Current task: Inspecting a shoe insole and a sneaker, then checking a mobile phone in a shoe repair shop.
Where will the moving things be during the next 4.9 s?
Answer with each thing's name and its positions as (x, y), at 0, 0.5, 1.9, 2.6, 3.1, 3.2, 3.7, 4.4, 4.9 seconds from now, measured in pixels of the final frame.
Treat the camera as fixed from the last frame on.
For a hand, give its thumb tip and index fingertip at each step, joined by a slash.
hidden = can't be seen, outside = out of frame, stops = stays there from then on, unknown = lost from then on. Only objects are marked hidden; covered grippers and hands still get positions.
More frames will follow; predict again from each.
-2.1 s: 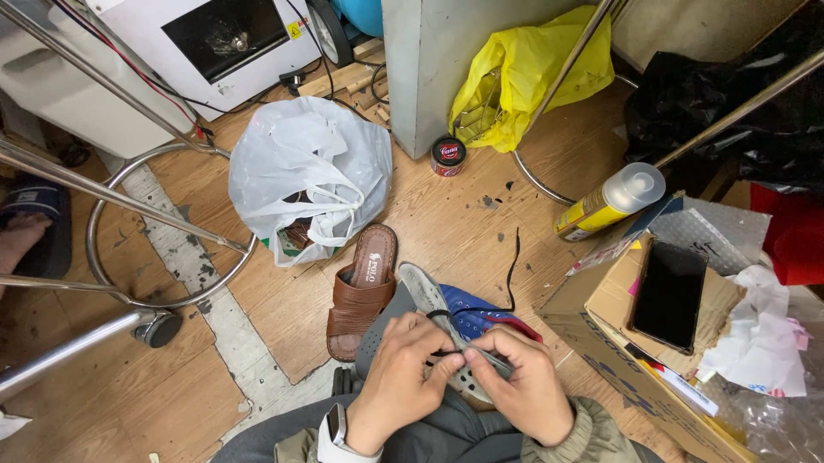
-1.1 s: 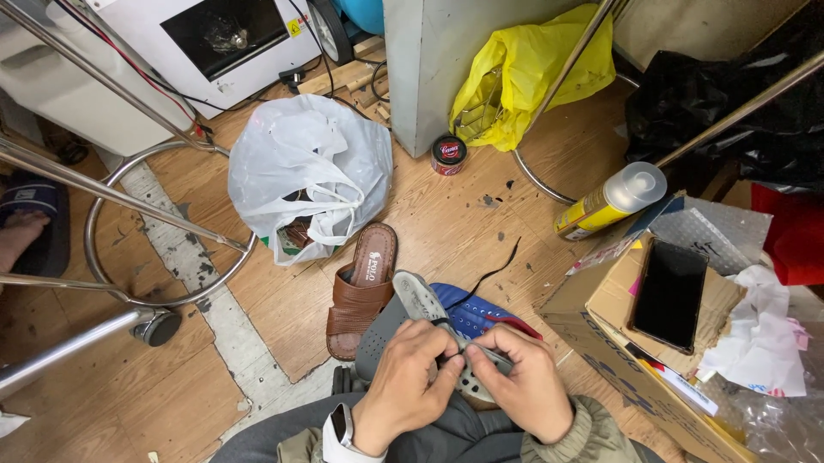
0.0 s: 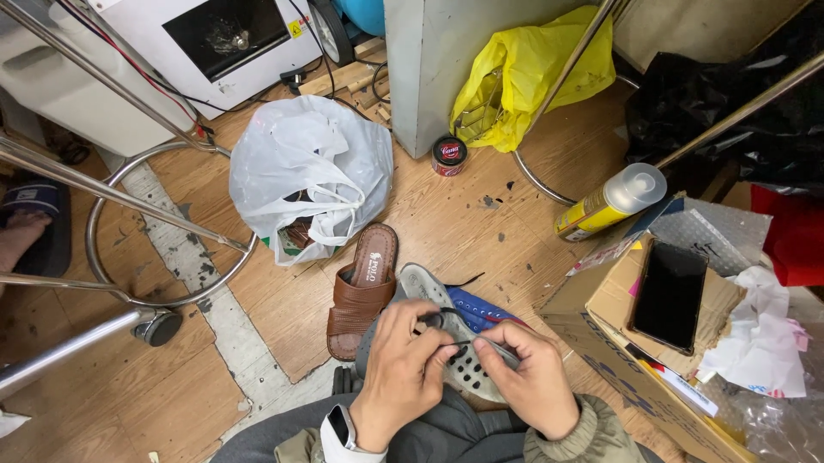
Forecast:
gray perforated insole: (449, 327) (493, 301) (518, 292) (439, 314) (437, 317) (437, 312) (444, 315) (452, 312) (452, 315)
black shoelace: (444, 313) (421, 310) (426, 308) (346, 315) (346, 315) (346, 315) (358, 314) stops
left hand: (451, 345)/(444, 344) (319, 326)/(314, 324) (363, 309)/(367, 315) (465, 363)/(458, 331) (453, 345)/(443, 336) (448, 351)/(435, 322) (451, 348)/(436, 345) (448, 343)/(427, 363) (447, 342)/(422, 364)
right hand: (478, 345)/(478, 349) (519, 310)/(516, 316) (539, 305)/(539, 309) (483, 346)/(484, 337) (469, 356)/(459, 341) (468, 358)/(460, 342) (468, 353)/(472, 353) (456, 355)/(452, 337) (459, 356)/(458, 332)

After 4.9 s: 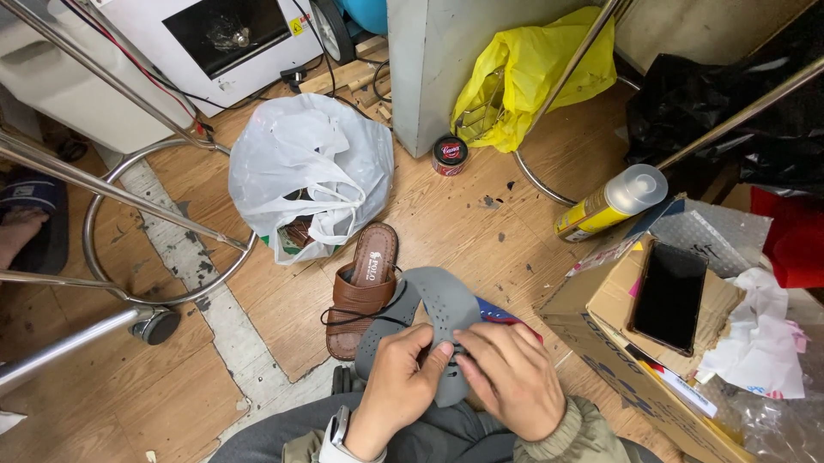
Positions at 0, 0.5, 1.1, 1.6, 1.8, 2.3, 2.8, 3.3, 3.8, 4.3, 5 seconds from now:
black shoelace: (363, 316) (362, 316) (365, 317) (380, 327) (458, 342) (483, 339) (487, 341) (492, 337) (491, 337) (492, 333) (474, 342)
right hand: (458, 358)/(457, 334) (458, 360)/(455, 339) (463, 355)/(465, 350) (468, 354)/(464, 347) (492, 346)/(491, 345) (498, 343)/(501, 335) (496, 346)/(499, 344) (504, 342)/(507, 332) (492, 346)/(492, 329) (488, 352)/(499, 316) (479, 346)/(482, 344)

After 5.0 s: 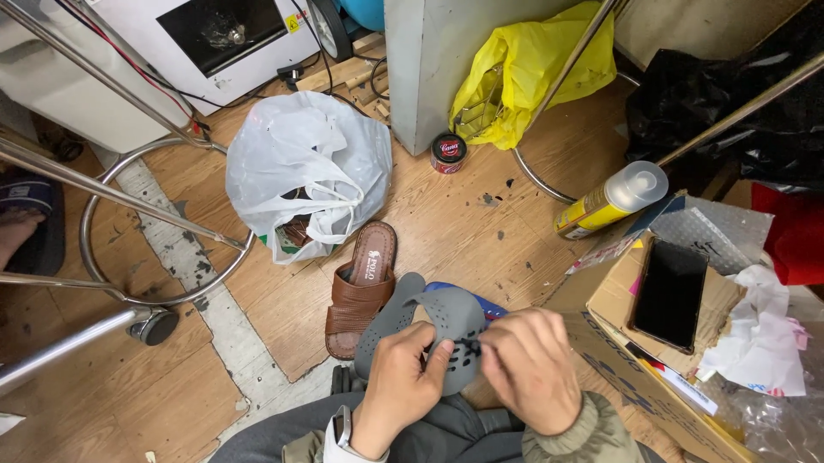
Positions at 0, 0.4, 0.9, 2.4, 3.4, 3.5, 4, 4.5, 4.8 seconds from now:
gray perforated insole: (455, 327) (457, 327) (431, 317) (452, 372) (457, 354) (458, 357) (456, 366) (458, 358) (457, 356)
black shoelace: (476, 341) (479, 341) (519, 320) (516, 304) stops
left hand: (447, 342)/(423, 360) (452, 343)/(425, 363) (431, 329)/(409, 351) (453, 340)/(455, 334) (458, 346)/(435, 368) (457, 349)/(450, 359) (456, 341)/(457, 354) (453, 336)/(449, 352) (454, 338)/(449, 359)
right hand: (482, 345)/(485, 343) (480, 350)/(482, 322) (595, 310)/(596, 317) (477, 346)/(485, 355) (469, 346)/(468, 337) (468, 347)/(468, 341) (471, 346)/(473, 350) (481, 340)/(477, 344) (469, 347)/(463, 339)

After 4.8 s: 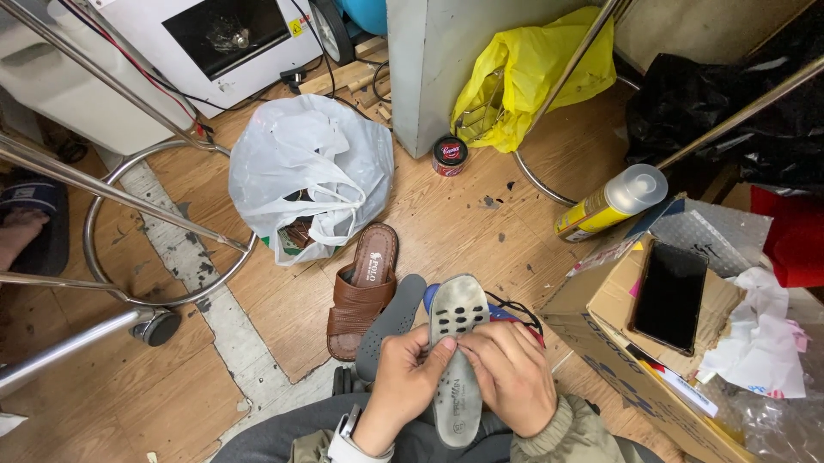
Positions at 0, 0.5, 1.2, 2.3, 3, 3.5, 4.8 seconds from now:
gray perforated insole: (456, 358) (453, 356) (458, 353) (455, 346) (450, 341) (455, 344) (459, 351)
black shoelace: (510, 305) (510, 304) (511, 305) (469, 356) (467, 363) (467, 349) (462, 343)
left hand: (452, 340)/(448, 360) (450, 338)/(442, 360) (455, 340)/(450, 363) (445, 333)/(430, 360) (439, 332)/(429, 355) (445, 335)/(432, 357) (452, 342)/(437, 364)
right hand: (468, 348)/(461, 340) (460, 347)/(459, 339) (464, 353)/(461, 349) (481, 352)/(487, 355) (495, 357)/(493, 361) (475, 360)/(480, 358) (466, 350)/(472, 351)

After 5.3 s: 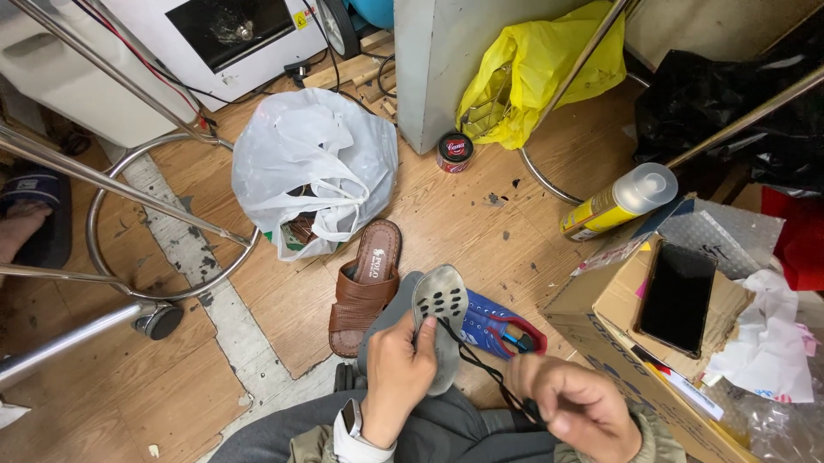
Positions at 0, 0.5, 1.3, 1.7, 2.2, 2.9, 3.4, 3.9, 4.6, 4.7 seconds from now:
gray perforated insole: (439, 329) (426, 321) (462, 346) (455, 344) (432, 325) (461, 366) (442, 392) (467, 395) (448, 342) (448, 336)
black shoelace: (487, 368) (537, 379) (464, 336) (466, 339) (482, 375) (504, 276) stops
left hand: (430, 321)/(420, 343) (417, 315)/(412, 332) (454, 338)/(433, 362) (445, 333)/(427, 359) (420, 314)/(406, 342) (462, 344)/(469, 337) (457, 377)/(462, 375) (476, 383)/(475, 374) (453, 345)/(446, 366) (455, 348)/(437, 373)
right hand: (556, 420)/(550, 421) (743, 450)/outside (474, 349)/(474, 348) (460, 353)/(470, 327) (543, 391)/(535, 392) (484, 350)/(487, 347) (479, 376)/(475, 361) (493, 362)/(496, 368) (473, 361)/(467, 339) (471, 359)/(462, 348)

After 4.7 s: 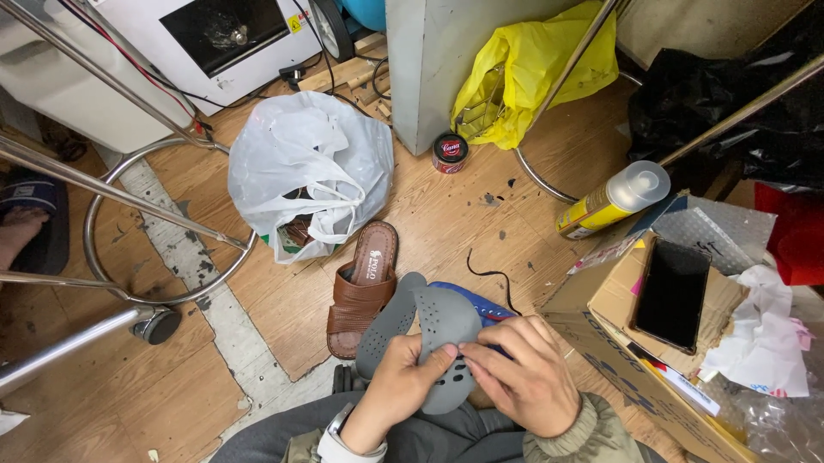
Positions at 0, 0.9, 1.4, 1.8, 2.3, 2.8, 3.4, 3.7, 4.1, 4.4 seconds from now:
gray perforated insole: (447, 336) (448, 321) (438, 318) (442, 320) (438, 317) (438, 313) (434, 315) (448, 324) (432, 317) (430, 314)
black shoelace: (500, 275) (501, 276) (502, 277) (501, 278) (504, 280) (504, 282) (472, 354) (462, 350) (535, 328) (486, 294)
left hand: (454, 347)/(437, 373) (448, 339)/(419, 366) (444, 336)/(420, 364) (444, 336)/(420, 363) (444, 335)/(418, 363) (445, 336)/(421, 363) (440, 332)/(411, 361) (453, 343)/(421, 371) (442, 331)/(412, 361) (441, 331)/(415, 363)
right hand: (470, 358)/(461, 348) (484, 352)/(477, 355) (494, 352)/(490, 351) (473, 353)/(474, 351) (479, 356)/(482, 354) (482, 356)/(481, 355) (495, 359)/(493, 364) (472, 352)/(465, 344) (594, 322)/(588, 324) (533, 318)/(542, 291)

